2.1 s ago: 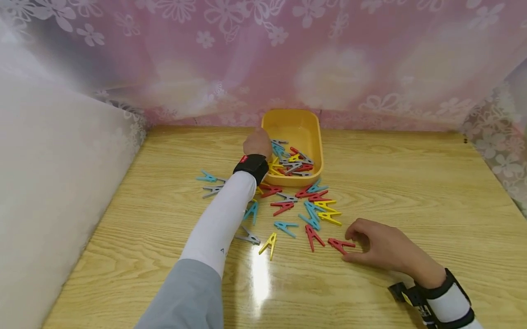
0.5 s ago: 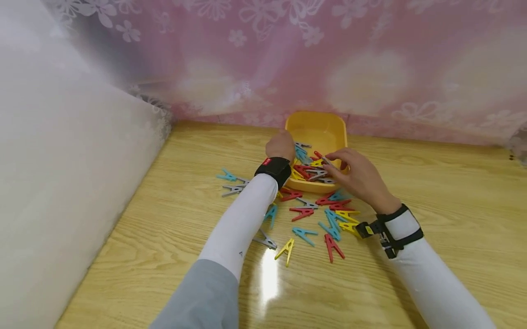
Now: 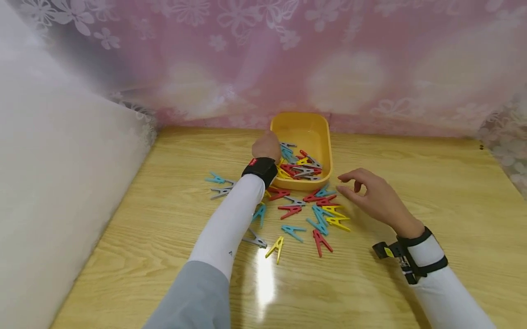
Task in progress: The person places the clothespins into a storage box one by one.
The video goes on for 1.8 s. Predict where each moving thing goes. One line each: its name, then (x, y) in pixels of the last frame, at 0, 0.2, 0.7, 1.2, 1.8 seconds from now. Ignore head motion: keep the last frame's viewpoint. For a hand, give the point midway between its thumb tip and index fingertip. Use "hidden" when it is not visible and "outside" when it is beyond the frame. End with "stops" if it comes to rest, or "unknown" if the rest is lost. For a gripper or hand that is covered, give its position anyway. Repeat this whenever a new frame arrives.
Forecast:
yellow clothespin: (337, 222) (337, 222) (337, 222) (341, 210) (320, 154)
right hand: (341, 185) (348, 202) (350, 225) (357, 214) (331, 160)

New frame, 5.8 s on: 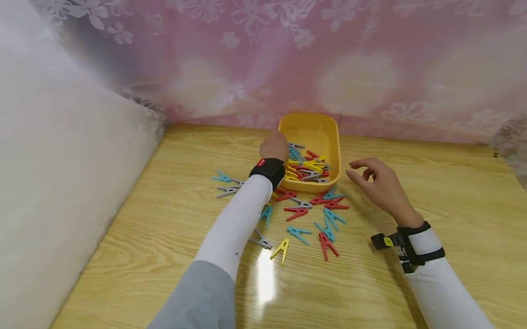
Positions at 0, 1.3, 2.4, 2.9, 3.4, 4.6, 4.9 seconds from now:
red clothespin: (334, 205) (335, 205) (304, 160) hidden hidden hidden hidden
blue clothespin: (332, 196) (332, 196) (332, 196) (332, 196) (332, 196) (357, 183) (349, 165)
right hand: (351, 169) (349, 207) (328, 157) (348, 161) (346, 188) (370, 188) (360, 170)

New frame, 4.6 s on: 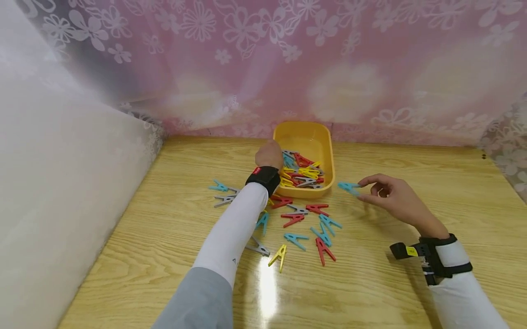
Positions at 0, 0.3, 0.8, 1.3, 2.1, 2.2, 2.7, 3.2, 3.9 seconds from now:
blue clothespin: (348, 187) (341, 170) (306, 168) (306, 168) (306, 168) (306, 168) (306, 168) (306, 168) hidden
blue clothespin: (328, 222) (328, 222) (328, 222) (328, 222) (328, 222) (328, 222) (326, 221) (339, 189) (302, 160)
right hand: (361, 192) (351, 175) (327, 165) (342, 177) (343, 215) (341, 220) (338, 229) (349, 199) (326, 159)

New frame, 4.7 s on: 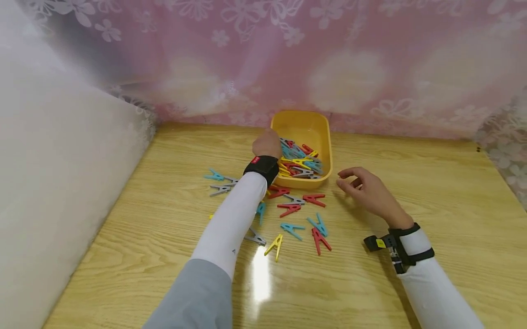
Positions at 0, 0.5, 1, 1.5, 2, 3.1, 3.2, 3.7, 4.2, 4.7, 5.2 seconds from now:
red clothespin: (313, 199) (313, 199) (318, 200) (328, 159) (303, 136) stops
blue clothespin: (319, 226) (319, 226) (319, 226) (319, 226) (319, 226) (319, 226) (319, 226) (321, 224) (321, 210) (334, 161) hidden
right hand: (341, 178) (329, 197) (330, 201) (340, 164) (327, 150) (344, 181) (339, 186) (322, 214) (321, 213) (332, 162) (310, 145)

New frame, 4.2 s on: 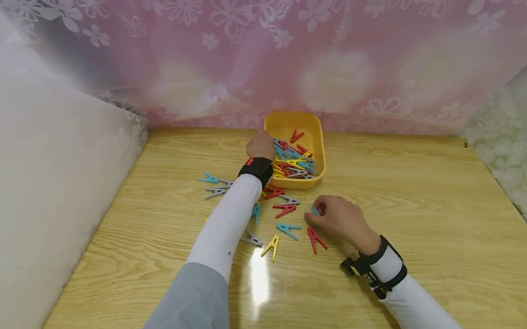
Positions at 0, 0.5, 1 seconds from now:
blue clothespin: (315, 211) (326, 162) hidden
right hand: (314, 215) (324, 163) (302, 147)

